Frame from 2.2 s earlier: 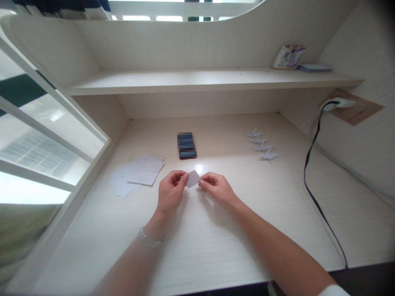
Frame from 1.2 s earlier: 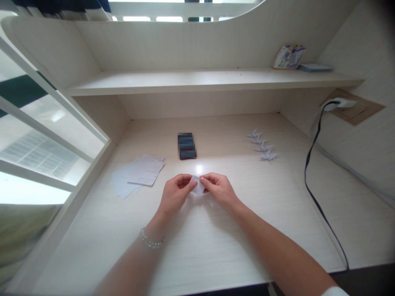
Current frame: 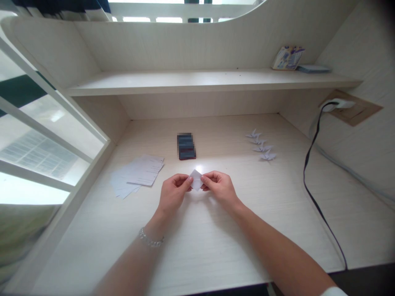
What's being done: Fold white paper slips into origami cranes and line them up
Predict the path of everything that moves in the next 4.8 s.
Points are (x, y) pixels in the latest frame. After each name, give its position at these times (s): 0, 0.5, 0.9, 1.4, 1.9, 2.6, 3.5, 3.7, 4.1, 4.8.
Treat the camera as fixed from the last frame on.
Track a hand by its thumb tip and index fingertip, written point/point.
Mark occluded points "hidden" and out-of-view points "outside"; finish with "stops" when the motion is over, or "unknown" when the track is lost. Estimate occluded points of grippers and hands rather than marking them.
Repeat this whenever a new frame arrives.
folded white paper slip: (196, 179) (197, 176) (195, 177) (194, 182) (196, 194) stops
left hand: (194, 180)/(193, 180) (191, 178)/(190, 175) (195, 183)/(193, 179) (191, 182)/(190, 179) (193, 188)/(194, 187) (192, 188)/(195, 185) (191, 188)/(192, 186) (190, 189)/(191, 188) (193, 190)/(193, 188) (189, 189)/(194, 188)
right hand: (202, 177)/(202, 180) (200, 179)/(201, 182) (199, 181)/(199, 183) (197, 184)/(199, 188) (197, 188)/(198, 189) (199, 184)/(198, 188) (198, 190)/(194, 184) (199, 191)/(194, 187) (197, 191)/(194, 191) (198, 192)/(194, 191)

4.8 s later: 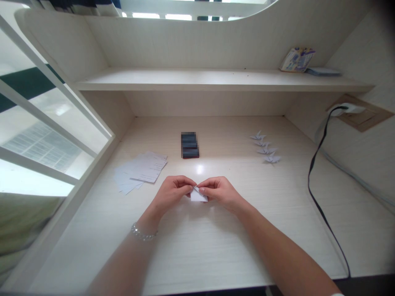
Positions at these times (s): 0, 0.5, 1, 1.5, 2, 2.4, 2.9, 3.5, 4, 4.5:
left hand: (192, 188)/(197, 187) (192, 187)/(195, 183) (196, 184)/(194, 178) (192, 180)/(192, 175) (195, 183)/(193, 176) (195, 183)/(193, 177) (193, 179)/(192, 175) (196, 184)/(192, 177) stops

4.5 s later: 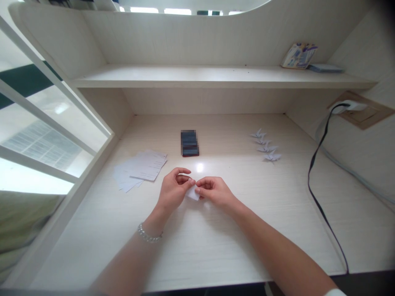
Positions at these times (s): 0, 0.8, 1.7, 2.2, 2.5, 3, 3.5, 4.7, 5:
folded white paper slip: (193, 193) (195, 180) (193, 178) (193, 178) (194, 179) (196, 180) (197, 189) (194, 186) (199, 191)
left hand: (196, 181)/(190, 173) (197, 180)/(192, 172) (197, 180)/(190, 171) (198, 180)/(190, 171) (199, 183)/(192, 172) (202, 185)/(197, 173) (197, 178)/(197, 184) (193, 176)/(193, 178) (199, 180)/(199, 183)
right hand: (195, 190)/(194, 188) (200, 181)/(200, 184) (201, 184)/(202, 185) (202, 179)/(202, 184) (202, 179)/(204, 184) (202, 179)/(203, 184) (200, 183)/(203, 188) stops

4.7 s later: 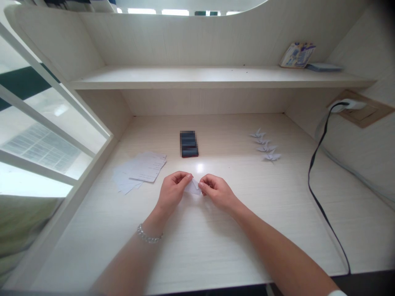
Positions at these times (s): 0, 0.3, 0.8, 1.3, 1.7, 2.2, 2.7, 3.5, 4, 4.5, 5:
folded white paper slip: (194, 187) (198, 193) (189, 185) (194, 189) (195, 184) (200, 194) (196, 178) (197, 184) (198, 189) stops
left hand: (192, 177)/(192, 179) (199, 181)/(199, 184) (187, 174)/(187, 177) (192, 176)/(192, 180) (191, 175)/(191, 177) (190, 190)/(192, 194) (203, 183)/(202, 182) (201, 185)/(202, 185) (200, 186)/(200, 186) stops
right hand: (201, 185)/(203, 190) (201, 184)/(201, 189) (202, 188)/(201, 191) (203, 190)/(204, 193) (202, 179)/(202, 183) (206, 184)/(206, 188) (205, 176)/(203, 178) (203, 183)/(205, 183) (204, 187)/(205, 184) (205, 185)/(203, 182) (207, 186)/(204, 182)

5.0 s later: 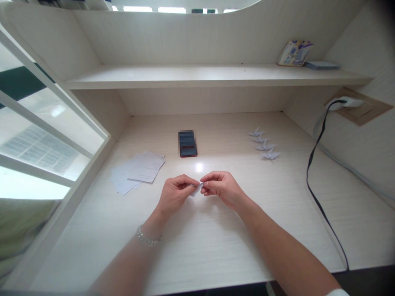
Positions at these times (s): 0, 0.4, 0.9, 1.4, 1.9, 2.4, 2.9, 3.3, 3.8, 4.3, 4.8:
left hand: (197, 186)/(199, 185) (197, 186)/(199, 185) (196, 187)/(199, 187) (199, 189)/(201, 186) (193, 183)/(199, 178) (197, 185)/(199, 184) (196, 187)/(199, 185) (193, 181)/(198, 178) stops

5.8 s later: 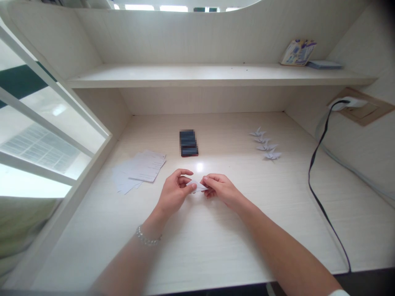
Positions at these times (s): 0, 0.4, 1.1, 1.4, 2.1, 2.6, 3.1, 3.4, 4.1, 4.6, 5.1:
folded white paper slip: (197, 186) (196, 186) (196, 186) (195, 185) (196, 183) (196, 186) (194, 185) (194, 187) (194, 184) (201, 187) (211, 183)
left hand: (197, 185)/(193, 176) (196, 183)/(191, 175) (197, 182)/(193, 175) (199, 184)/(199, 182) (197, 181)/(196, 182) (199, 183)/(198, 185) (197, 183)/(198, 185) (201, 187)/(201, 190) (195, 182)/(195, 184) (200, 185)/(201, 188) (193, 189)/(196, 191)
right hand: (203, 179)/(203, 187) (203, 183)/(204, 190) (202, 183)/(203, 190) (202, 184)/(203, 190) (204, 181)/(204, 187) (204, 184)/(203, 189) (204, 185)/(201, 187) (205, 190)/(205, 193) (210, 186)/(207, 189) (205, 184)/(204, 188) (218, 178)/(217, 180)

